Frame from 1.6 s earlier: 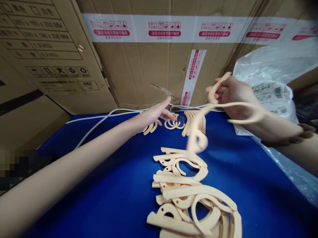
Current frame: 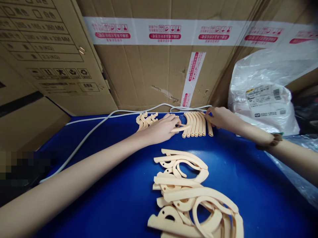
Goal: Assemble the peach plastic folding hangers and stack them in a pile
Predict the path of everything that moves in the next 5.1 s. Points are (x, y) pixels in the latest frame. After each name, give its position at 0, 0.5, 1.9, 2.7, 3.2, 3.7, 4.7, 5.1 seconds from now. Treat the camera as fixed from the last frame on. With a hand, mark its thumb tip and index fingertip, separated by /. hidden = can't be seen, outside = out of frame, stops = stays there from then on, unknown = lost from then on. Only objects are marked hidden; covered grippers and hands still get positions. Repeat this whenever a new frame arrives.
peach plastic folding hanger: (180, 128) (178, 125) (240, 129) (184, 106) hidden hidden hidden hidden
left hand: (173, 130)/(182, 128) (174, 126)/(178, 125) (179, 105)/(177, 116) (182, 104)/(185, 110) (164, 102)/(163, 112) (150, 112)/(146, 105) (166, 134)/(170, 139) (171, 145)/(175, 144)
right hand: (205, 115)/(207, 120) (206, 114)/(204, 113) (199, 102)/(201, 111) (198, 106)/(203, 105) (209, 90)/(206, 100) (217, 125)/(212, 124) (175, 154)/(173, 144) (194, 207)/(199, 188)

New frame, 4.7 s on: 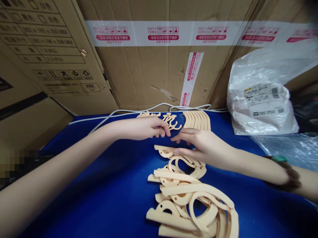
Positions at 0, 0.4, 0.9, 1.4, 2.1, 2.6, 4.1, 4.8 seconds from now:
peach plastic folding hanger: (203, 192) (202, 191) (226, 143) (231, 125) (188, 101) (178, 115) (164, 97) (165, 99)
left hand: (164, 132)/(169, 137) (169, 142)/(173, 142) (195, 116)/(196, 122) (178, 98)/(174, 105) (178, 102)/(183, 114) (189, 112)/(195, 116) (169, 95)/(162, 112) (169, 98)/(164, 113)
right hand: (173, 152)/(171, 142) (190, 201)/(195, 183) (199, 114)/(200, 114) (187, 103)/(188, 112) (212, 86)/(217, 83) (188, 112)/(187, 103) (186, 114)/(185, 109) (188, 115)/(189, 108)

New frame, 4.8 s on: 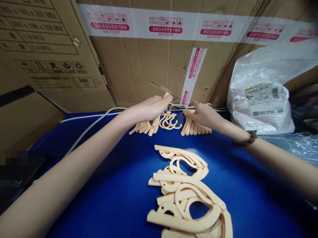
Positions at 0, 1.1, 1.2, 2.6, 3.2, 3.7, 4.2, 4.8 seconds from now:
peach plastic folding hanger: (166, 97) (187, 102) (188, 99) (185, 92) hidden hidden hidden hidden
left hand: (172, 95)/(165, 111) (183, 90)/(178, 101) (182, 88)/(176, 98) (177, 96)/(177, 104) (170, 91)/(170, 101) (159, 115)/(157, 109) (157, 119)/(157, 113) (173, 135)/(176, 128)
right hand: (189, 114)/(189, 107) (183, 98)/(187, 109) (186, 95)/(189, 106) (208, 92)/(209, 88) (190, 91)/(189, 100) (205, 112)/(201, 112) (200, 125)/(193, 123) (196, 125)/(192, 125)

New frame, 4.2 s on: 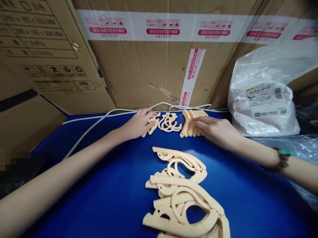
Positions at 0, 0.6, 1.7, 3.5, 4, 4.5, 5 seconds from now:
peach plastic folding hanger: (192, 188) (192, 188) (192, 188) (252, 121) (184, 117) (168, 118) (168, 117)
left hand: (155, 121)/(156, 115) (171, 137)/(175, 130) (183, 138)/(187, 123) (138, 115)/(133, 119) (174, 107)/(167, 124) (173, 121)/(179, 116) (179, 123)/(182, 125)
right hand: (199, 127)/(192, 125) (195, 127)/(191, 126) (206, 121)/(208, 120) (203, 95)/(192, 104) (214, 88)/(220, 85) (189, 111)/(189, 105) (190, 116)/(191, 115)

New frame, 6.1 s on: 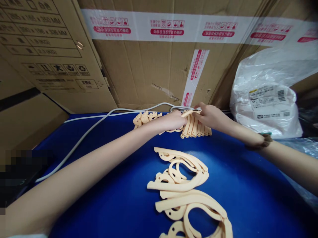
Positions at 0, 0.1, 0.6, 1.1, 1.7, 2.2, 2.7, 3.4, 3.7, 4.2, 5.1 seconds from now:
peach plastic folding hanger: (187, 114) (187, 114) (188, 114) (180, 118) (190, 105) (230, 132) (183, 105) hidden hidden hidden hidden
left hand: (189, 125)/(187, 126) (189, 125)/(188, 126) (190, 125)/(188, 125) (192, 85)/(192, 112) (176, 103)/(170, 115) (178, 110)/(170, 119) (183, 106)/(187, 113) (164, 98)/(167, 107) (155, 111)/(152, 115) (155, 115)/(154, 112) (174, 146)/(177, 136)
right hand: (193, 113)/(194, 109) (193, 114)/(194, 110) (194, 114)/(193, 110) (186, 110)/(187, 124) (197, 107)/(198, 114) (216, 92)/(211, 92) (198, 107)/(199, 106) (197, 100)/(196, 112) (206, 106)/(208, 107) (205, 123)/(201, 123) (203, 126)/(197, 126)

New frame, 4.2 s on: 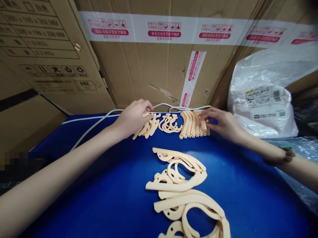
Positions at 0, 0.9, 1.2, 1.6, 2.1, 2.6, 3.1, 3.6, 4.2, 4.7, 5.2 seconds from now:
peach plastic folding hanger: (185, 157) (185, 157) (185, 157) (189, 151) (218, 133) (197, 119) (180, 107) (176, 110) (177, 116) (180, 120) (178, 122)
left hand: (154, 115)/(152, 112) (173, 146)/(175, 136) (167, 161)/(168, 150) (169, 146)/(171, 143) (177, 96)/(170, 111) (141, 111)/(131, 117) (178, 113)/(177, 125) (183, 119)/(190, 117) (185, 122)/(186, 118) (188, 125)/(189, 120) (193, 112)/(190, 118)
right hand: (203, 123)/(200, 123) (201, 126)/(195, 127) (189, 144)/(184, 143) (175, 145)/(174, 141) (191, 107)/(193, 109) unknown

